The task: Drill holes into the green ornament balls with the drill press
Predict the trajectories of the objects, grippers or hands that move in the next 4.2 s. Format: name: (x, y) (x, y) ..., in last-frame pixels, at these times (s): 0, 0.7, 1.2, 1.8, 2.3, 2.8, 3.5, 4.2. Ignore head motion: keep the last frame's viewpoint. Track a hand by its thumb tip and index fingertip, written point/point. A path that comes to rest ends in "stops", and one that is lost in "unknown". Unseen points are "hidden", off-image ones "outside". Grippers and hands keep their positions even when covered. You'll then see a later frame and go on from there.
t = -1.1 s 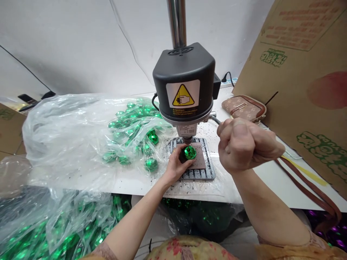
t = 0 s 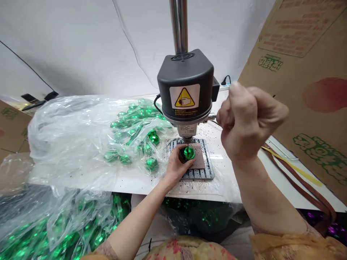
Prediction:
drill press feed lever: (217, 118) (215, 116) (216, 116) (218, 116) (219, 115) (219, 117) (216, 122) (217, 128)
green ornament ball: (153, 137) (153, 137) (159, 137) (183, 149) (188, 152) stops
left hand: (193, 158)/(186, 147) (170, 156)/(174, 150) (164, 139)/(164, 133) (184, 148)/(181, 140) (191, 157)/(186, 145) (193, 158)/(188, 145) stops
right hand: (230, 93)/(235, 127) (231, 80)/(236, 117) (232, 80)/(237, 118) (234, 81)/(234, 117) (234, 78)/(234, 117) (232, 93)/(238, 129) (226, 129)/(241, 152) (221, 140)/(238, 158)

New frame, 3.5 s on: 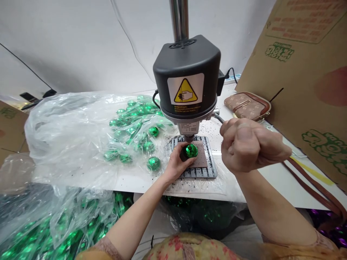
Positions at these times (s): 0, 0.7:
right hand: (233, 128)/(249, 152) (227, 140)/(245, 159)

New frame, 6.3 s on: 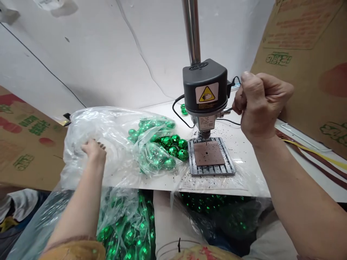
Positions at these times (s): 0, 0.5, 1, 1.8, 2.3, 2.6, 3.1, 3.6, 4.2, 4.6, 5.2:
drill press feed lever: (231, 109) (233, 108) (240, 105) (246, 102) (238, 105) (236, 105) (235, 106) (234, 111) (233, 114) (233, 116) (233, 104)
green ornament ball: (183, 155) (183, 155) (187, 154) (204, 144) (206, 146) (209, 147) (208, 146) (209, 146) (209, 146) (208, 146) (221, 189)
clear plastic bag of green balls: (119, 147) (126, 140) stops
left hand: (98, 132)/(95, 130) (178, 166)/(176, 168) (187, 159)/(186, 149) (199, 146)/(193, 141) (204, 151)/(199, 142) (211, 153)/(205, 143) (212, 153)/(205, 143) (212, 153)/(205, 143) (212, 153)/(205, 143) (213, 153)/(205, 143) (225, 198)/(218, 182)
right hand: (245, 74)/(247, 104) (246, 73)/(244, 103) (246, 73)/(249, 104) (250, 68)/(254, 101) (244, 71)/(250, 102) (243, 68)/(249, 98) (243, 80)/(249, 110) (247, 104)/(252, 130) (243, 119)/(261, 138) (239, 126)/(256, 142) (241, 61)/(244, 93)

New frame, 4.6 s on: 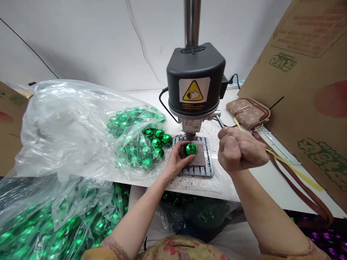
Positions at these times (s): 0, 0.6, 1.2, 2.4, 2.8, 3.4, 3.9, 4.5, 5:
drill press feed lever: (221, 123) (223, 112) (222, 112) (230, 112) (230, 111) (227, 114) (225, 117) (224, 121) (224, 121)
green ornament ball: (191, 149) (194, 197) hidden hidden hidden hidden hidden hidden hidden
green ornament ball: (167, 139) (167, 139) (166, 140) (185, 148) (190, 149) stops
left hand: (195, 155)/(190, 143) (198, 202)/(195, 187) (171, 148)/(175, 140) (189, 153)/(185, 140) (194, 154)/(190, 141) stops
right hand: (224, 137)/(238, 157) (245, 54)/(239, 100) (244, 60)/(240, 102) (250, 49)/(248, 100) (248, 49)/(247, 99) (247, 83)/(238, 122) (239, 113)/(241, 142) (230, 129)/(244, 152) (228, 129)/(241, 152)

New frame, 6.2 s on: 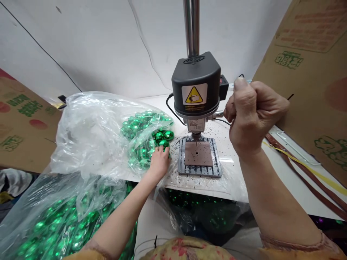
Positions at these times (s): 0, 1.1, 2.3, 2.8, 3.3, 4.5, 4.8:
green ornament ball: (164, 153) (193, 145) (199, 147) (199, 147) (198, 146) (199, 147) (189, 150)
left hand: (169, 157)/(172, 151) (192, 147)/(188, 139) (202, 154)/(196, 143) (202, 154)/(195, 143) (202, 154)/(195, 143) (202, 154)/(195, 144) (195, 154)/(185, 147)
right hand: (237, 80)/(238, 115) (239, 82)/(235, 118) (236, 111)/(241, 137) (231, 126)/(243, 148) (236, 80)/(235, 115) (232, 110)/(236, 135) (232, 70)/(241, 102)

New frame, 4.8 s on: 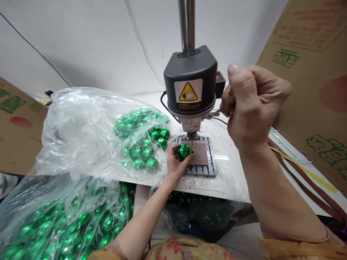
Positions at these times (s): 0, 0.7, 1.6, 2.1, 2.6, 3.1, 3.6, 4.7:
drill press feed lever: (220, 110) (219, 112) (223, 119) (222, 118) (220, 118) (219, 116) (221, 114) (223, 113)
green ornament ball: (183, 152) (186, 168) (197, 203) (197, 201) (199, 209) (190, 209) hidden hidden
green ornament ball: (155, 134) (155, 134) (155, 134) (155, 134) (155, 134) (155, 134) (155, 135) (188, 147)
left hand: (191, 154)/(181, 146) (194, 177)/(187, 169) (206, 219)/(193, 203) (207, 216)/(193, 199) (206, 228)/(201, 211) (194, 212)/(198, 201) (167, 139)/(164, 137) (187, 145)/(182, 138)
right hand: (230, 66)/(238, 102) (237, 67)/(236, 106) (240, 70)/(239, 107) (241, 71)/(241, 106) (240, 72)/(239, 110) (238, 78)/(236, 115) (238, 78)/(231, 117) (237, 80)/(234, 119)

